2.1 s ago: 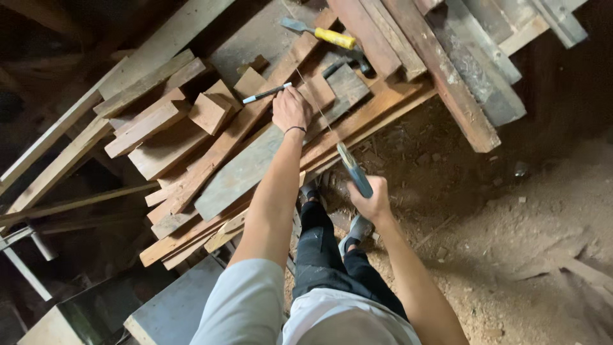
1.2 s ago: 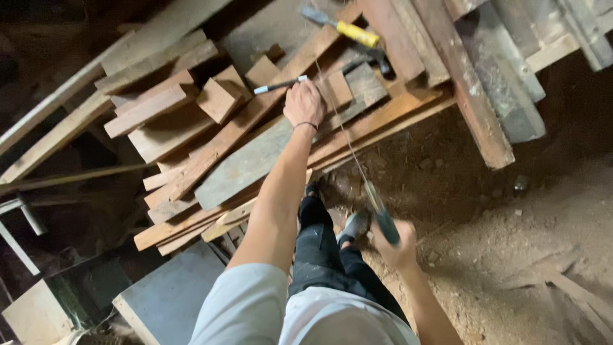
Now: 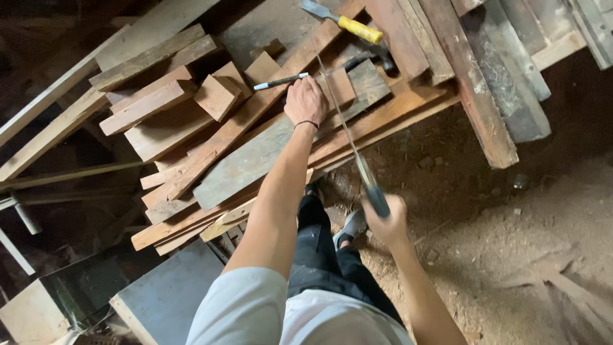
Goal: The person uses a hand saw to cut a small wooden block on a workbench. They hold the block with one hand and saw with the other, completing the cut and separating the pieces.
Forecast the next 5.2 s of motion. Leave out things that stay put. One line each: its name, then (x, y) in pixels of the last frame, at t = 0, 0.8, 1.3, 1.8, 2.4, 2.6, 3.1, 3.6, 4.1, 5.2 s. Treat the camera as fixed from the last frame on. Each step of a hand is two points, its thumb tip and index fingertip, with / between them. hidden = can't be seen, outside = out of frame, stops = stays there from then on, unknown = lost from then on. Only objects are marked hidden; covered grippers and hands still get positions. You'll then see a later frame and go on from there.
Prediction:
hand saw with dark handle: (356, 153) (357, 159) (345, 132) (346, 139) (345, 130) (359, 167) (336, 118) (343, 136) (354, 152) (350, 149)
right hand: (367, 204)/(371, 219) (364, 207)/(369, 218) (354, 181)/(360, 192) (353, 187)/(359, 197) (350, 178)/(358, 189) (364, 213)/(368, 221) (342, 171)/(348, 181) (349, 189)/(355, 199) (359, 200)/(363, 210) (353, 200)/(359, 210)

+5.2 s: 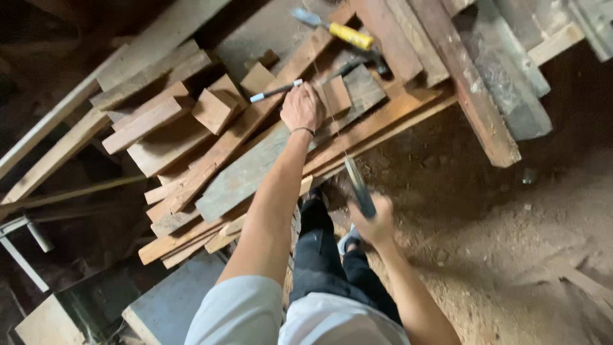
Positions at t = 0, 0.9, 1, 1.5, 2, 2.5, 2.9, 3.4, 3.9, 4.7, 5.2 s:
hand saw with dark handle: (347, 156) (362, 188) (365, 195) (347, 147) (359, 181) (353, 162) (346, 145) (350, 156) (352, 164) (352, 166) (344, 145)
right hand: (352, 207)/(358, 216) (365, 237)/(369, 248) (370, 242)/(370, 248) (349, 195)/(356, 206) (363, 232)/(371, 247) (361, 214)/(367, 225) (355, 200)/(360, 213) (360, 208)/(369, 220) (361, 218)/(365, 231) (360, 219)/(366, 232) (352, 197)/(359, 208)

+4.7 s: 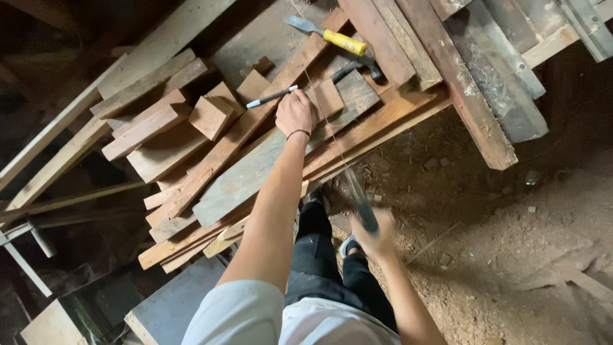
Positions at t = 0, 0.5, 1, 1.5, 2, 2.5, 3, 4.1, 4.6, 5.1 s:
hand saw with dark handle: (347, 168) (338, 147) (342, 157) (355, 190) (363, 212) (358, 193) (340, 140) (334, 138) (349, 166) (368, 201)
right hand: (355, 220)/(361, 232) (347, 198)/(354, 209) (350, 210)/(355, 221) (365, 246)/(372, 258) (369, 262)/(379, 278) (366, 249)/(374, 262) (345, 197)/(354, 209) (343, 192)/(352, 204) (359, 222)/(368, 235) (381, 259)/(390, 272)

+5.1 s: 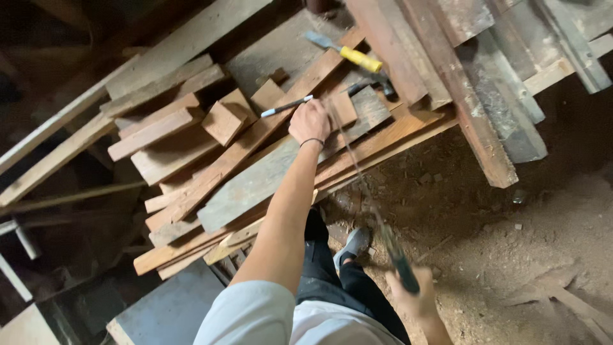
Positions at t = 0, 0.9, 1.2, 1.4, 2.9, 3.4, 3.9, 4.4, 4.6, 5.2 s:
hand saw with dark handle: (375, 211) (352, 156) (352, 156) (353, 155) (353, 167) (368, 200) (367, 197) (360, 178) (364, 191) (367, 194)
right hand: (387, 268)/(396, 282) (354, 200)/(363, 212) (355, 200)/(364, 212) (356, 199)/(364, 211) (356, 217)/(361, 228) (373, 253)/(380, 266) (372, 249)/(382, 265) (364, 230)/(370, 245) (369, 242)/(375, 255) (372, 245)/(379, 258)

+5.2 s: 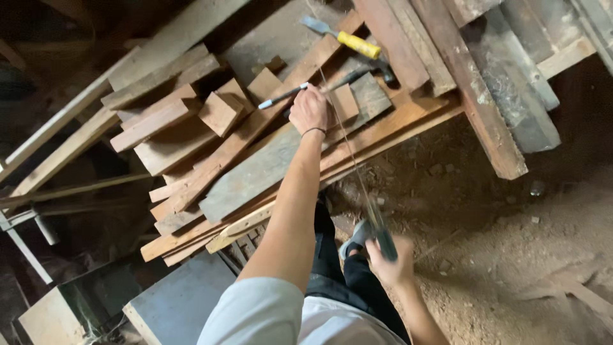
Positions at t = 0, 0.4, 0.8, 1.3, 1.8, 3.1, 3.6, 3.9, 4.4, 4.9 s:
hand saw with dark handle: (365, 190) (367, 194) (356, 159) (347, 143) (360, 172) (364, 172) (371, 195) (359, 164) (350, 143) (366, 188)
right hand: (369, 242)/(376, 255) (369, 245)/(375, 254) (359, 210)/(367, 222) (354, 197)/(362, 210) (367, 230)/(377, 243) (371, 227)/(379, 239) (382, 251)/(393, 267) (365, 215)/(373, 228) (357, 197)/(367, 210) (374, 243)/(385, 258)

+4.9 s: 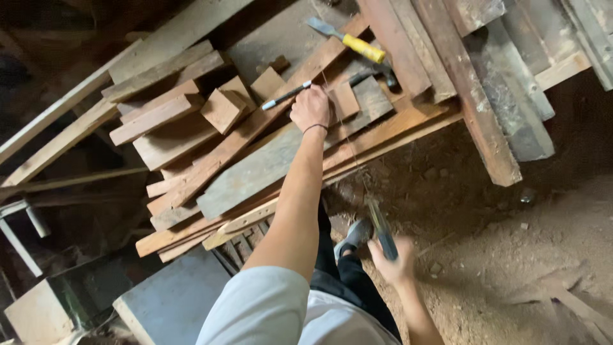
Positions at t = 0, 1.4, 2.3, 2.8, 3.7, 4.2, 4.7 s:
hand saw with dark handle: (366, 188) (355, 149) (365, 190) (355, 155) (366, 194) (370, 192) (361, 170)
right hand: (371, 242)/(382, 257) (358, 202)/(366, 216) (366, 243)/(374, 258) (356, 210)/(365, 223) (370, 246)/(379, 261) (375, 247)/(384, 262) (361, 221)/(369, 234)

